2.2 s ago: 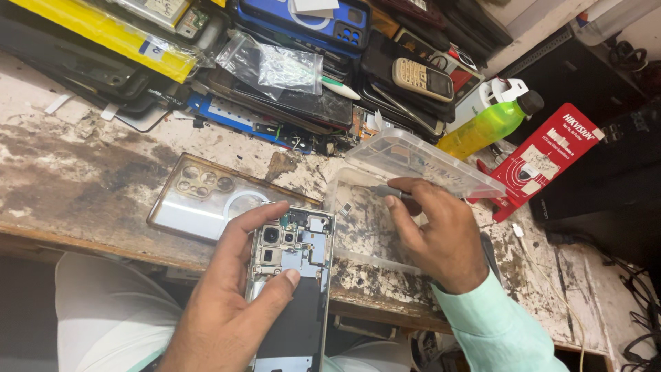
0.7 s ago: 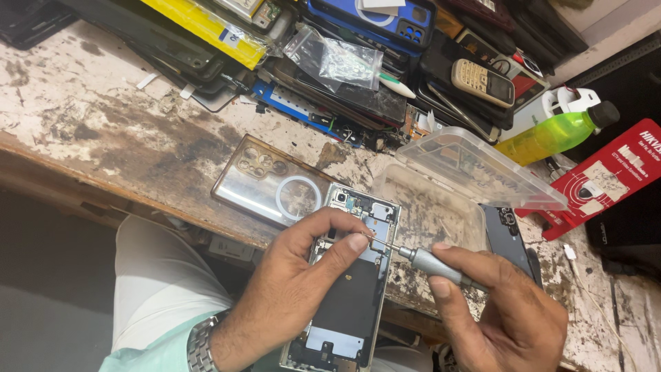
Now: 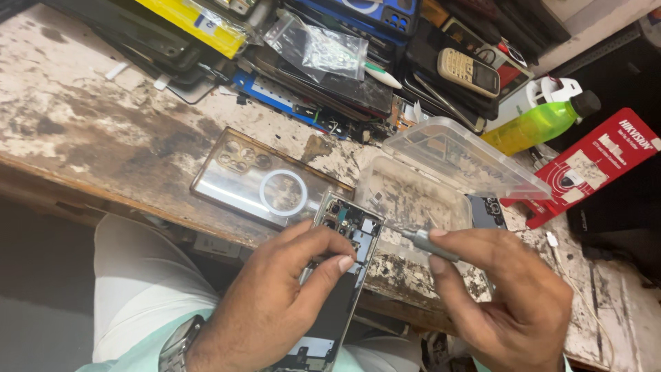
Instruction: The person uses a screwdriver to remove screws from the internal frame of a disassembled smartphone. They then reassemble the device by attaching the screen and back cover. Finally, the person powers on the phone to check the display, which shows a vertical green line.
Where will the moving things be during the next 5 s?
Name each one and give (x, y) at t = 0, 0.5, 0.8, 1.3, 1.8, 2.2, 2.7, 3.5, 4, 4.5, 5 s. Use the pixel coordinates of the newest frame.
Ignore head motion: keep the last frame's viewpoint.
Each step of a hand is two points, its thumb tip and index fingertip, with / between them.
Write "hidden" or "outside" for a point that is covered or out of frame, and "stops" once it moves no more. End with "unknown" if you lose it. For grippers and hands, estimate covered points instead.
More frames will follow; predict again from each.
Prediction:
opened smartphone with exposed internals: (330, 289) (328, 298) (328, 304) (328, 308) (328, 304) (327, 302) (324, 304) (324, 297) (324, 306) (327, 317) (330, 317)
silver precision screwdriver: (429, 244) (415, 252) (415, 255) (414, 259) (413, 242) (413, 247) (407, 244) (415, 281) (412, 290) (411, 299) (424, 286)
left hand: (346, 259)/(346, 262) (341, 267)/(344, 271) (344, 273)/(345, 272) (344, 277)/(344, 278) (341, 270)/(342, 269) (340, 273)/(342, 272) (341, 270)/(343, 265) (343, 260)/(348, 260) (346, 267)/(347, 270) (343, 278)/(348, 273) (341, 281)/(356, 258)
right hand: (436, 260)/(442, 238) (416, 272)/(418, 245) (416, 272)/(421, 232) (421, 284)/(431, 245) (424, 265)/(433, 236) (418, 263)/(430, 233) (410, 273)/(416, 234) (425, 293)/(439, 276) (418, 298)/(435, 286) (417, 311)/(434, 296) (429, 301)/(443, 286)

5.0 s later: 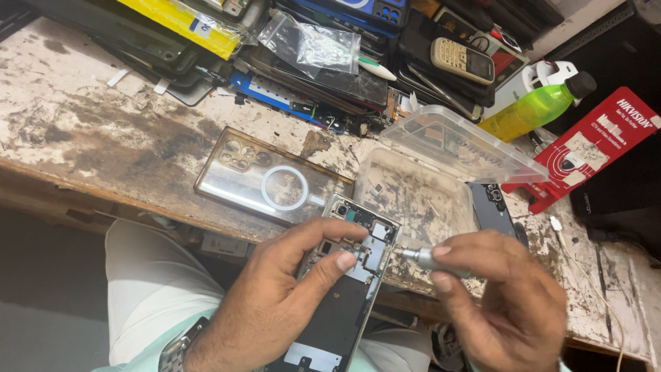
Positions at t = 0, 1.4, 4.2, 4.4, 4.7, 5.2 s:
opened smartphone with exposed internals: (341, 291) (393, 283) hidden hidden (352, 248) (347, 249)
silver precision screwdriver: (430, 258) (465, 282) hidden hidden (510, 203) (485, 200)
left hand: (349, 257)/(363, 236) (378, 292)/(406, 240) unknown
right hand: (435, 272)/(448, 256) (484, 308)/(487, 284) unknown

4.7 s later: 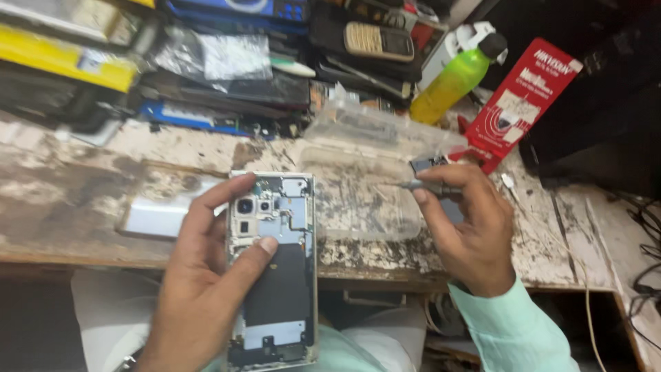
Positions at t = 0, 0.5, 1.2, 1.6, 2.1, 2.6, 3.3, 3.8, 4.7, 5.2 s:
opened smartphone with exposed internals: (275, 271) (260, 277) (273, 282) (268, 288) (268, 288) (262, 308) (256, 322) (263, 330) (268, 332) (265, 321)
silver precision screwdriver: (434, 187) (411, 187) (354, 237) (338, 250) (335, 256) (339, 234) (318, 247) (322, 250) (330, 248) (322, 245)
left hand: (264, 257)/(249, 198) (262, 252)/(251, 195) (280, 249)/(290, 237) (275, 252)/(284, 242) (276, 256)/(283, 249) (270, 292)/(251, 199) (266, 304)/(245, 209) (269, 308)/(249, 215) (276, 314)/(252, 216) (271, 305)/(245, 209)
right hand: (425, 201)/(432, 185) (401, 193)/(407, 183) (362, 248)/(379, 237) (346, 260)/(361, 249) (341, 269)/(354, 260) (349, 252)/(357, 240) (317, 272)/(320, 233) (333, 270)/(337, 233) (340, 272)/(348, 240) (335, 265)/(336, 228)

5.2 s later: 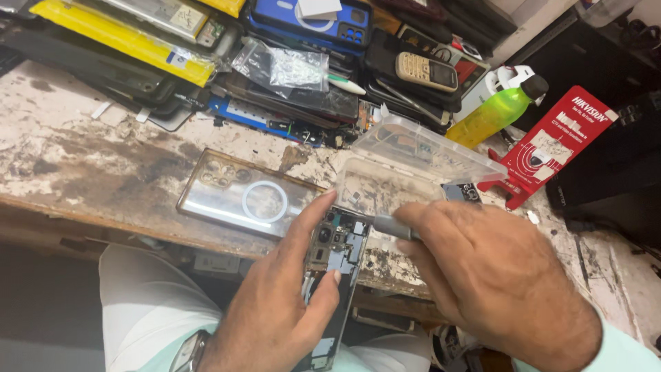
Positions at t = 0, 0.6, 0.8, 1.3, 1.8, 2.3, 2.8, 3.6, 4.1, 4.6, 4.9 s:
opened smartphone with exposed internals: (328, 289) (328, 290) (329, 285) (328, 271) (311, 212) (337, 189) (340, 215) (339, 249) (332, 242) stops
silver precision screwdriver: (393, 226) (394, 219) (396, 218) (404, 198) (445, 192) (439, 183) (411, 199) (406, 239) (422, 227) (427, 223) (429, 221)
left hand: (333, 277)/(322, 189) (331, 274)/(319, 186) (331, 273)/(320, 183) (328, 263)/(312, 176) (308, 201)/(291, 139) (340, 174)/(339, 145) (352, 190)/(357, 184) (349, 224)/(354, 224) (344, 229)/(339, 167) (337, 231)/(316, 151) (336, 233)/(314, 153)
right hand: (402, 246)/(409, 212) (394, 233)/(404, 205) (389, 230)/(404, 199) (408, 214)/(413, 188) (441, 196)/(446, 189) (437, 187)/(441, 178) (415, 203)/(432, 187) (407, 245)/(424, 230) (421, 237)/(435, 220) (433, 230)/(444, 214) (433, 227)/(445, 213)

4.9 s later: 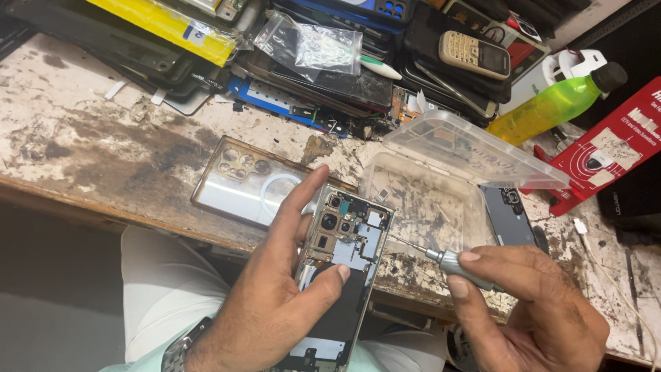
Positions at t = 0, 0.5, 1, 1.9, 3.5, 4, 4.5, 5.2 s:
opened smartphone with exposed internals: (335, 284) (327, 285) (325, 286) (327, 290) (325, 309) (334, 270) (341, 235) (384, 277)
silver precision screwdriver: (454, 265) (460, 265) (463, 271) (490, 281) (505, 292) hidden hidden (479, 277)
left hand: (340, 272)/(320, 171) (337, 274)/(313, 168) (332, 273)/(306, 167) (328, 248)/(327, 200) (323, 274)/(324, 219) unknown
right hand: (459, 272)/(476, 259) (466, 276)/(482, 257) (467, 279)/(485, 261) (491, 296)/(514, 276) (510, 299)/(530, 290) unknown

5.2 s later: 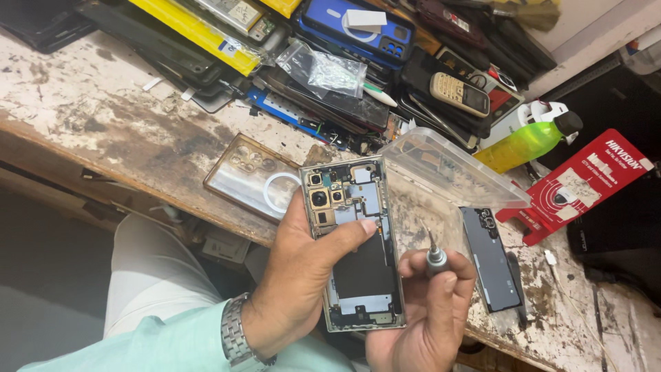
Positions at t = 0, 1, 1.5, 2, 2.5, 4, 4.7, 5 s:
opened smartphone with exposed internals: (353, 245) (346, 256) (341, 251) (298, 246) (296, 250) (282, 267) (282, 277) (288, 274)
silver precision screwdriver: (436, 258) (427, 270) (427, 259) (411, 273) (344, 256) (342, 276) (335, 287) (340, 289)
left hand: (363, 230)/(348, 195) (357, 237)/(348, 202) (289, 191)/(388, 210) (259, 190)/(332, 197) (268, 195)/(335, 217) (255, 213)/(322, 230) (252, 230)/(313, 236) (261, 228)/(325, 241)
right hand: (450, 280)/(445, 258) (442, 292)/(438, 267) (442, 279)/(435, 261) (414, 279)/(433, 269) (344, 266)/(358, 249) (350, 307)/(361, 262) (338, 300)/(356, 284) (340, 304)/(358, 281)

